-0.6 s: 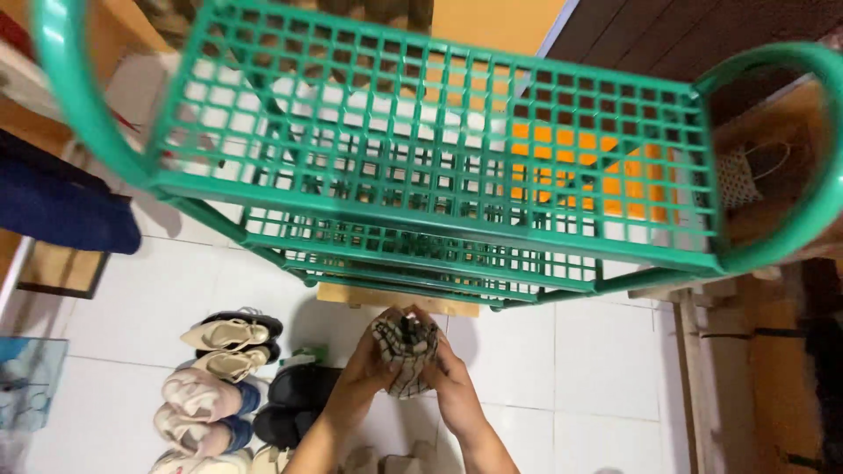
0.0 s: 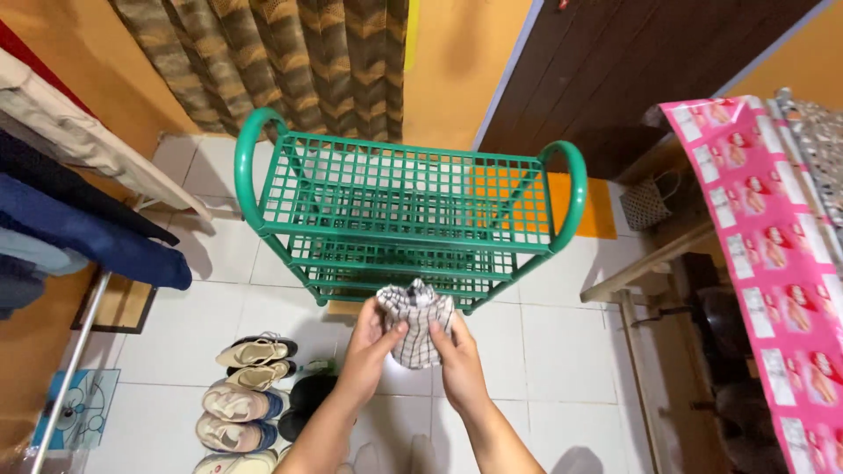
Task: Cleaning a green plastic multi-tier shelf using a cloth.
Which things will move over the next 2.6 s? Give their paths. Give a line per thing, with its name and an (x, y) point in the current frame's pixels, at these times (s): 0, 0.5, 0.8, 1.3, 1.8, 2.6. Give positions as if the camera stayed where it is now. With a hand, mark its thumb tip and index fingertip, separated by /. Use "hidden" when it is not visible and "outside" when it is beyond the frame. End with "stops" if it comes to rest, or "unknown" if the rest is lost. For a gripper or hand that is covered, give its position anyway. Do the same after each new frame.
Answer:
folded white checkered cloth: (415, 324) (429, 328) (426, 334) (439, 326) (477, 272) (502, 222)
left hand: (403, 324)/(396, 297) (410, 324)/(396, 296) (421, 354)/(412, 301) (431, 358)/(423, 290) (460, 292)/(449, 244) (484, 240)/(478, 198)
right hand: (433, 324)/(426, 307) (476, 320)/(463, 292) (468, 346)/(479, 300) (461, 352)/(465, 314) (497, 294)/(505, 261) (522, 238)/(525, 213)

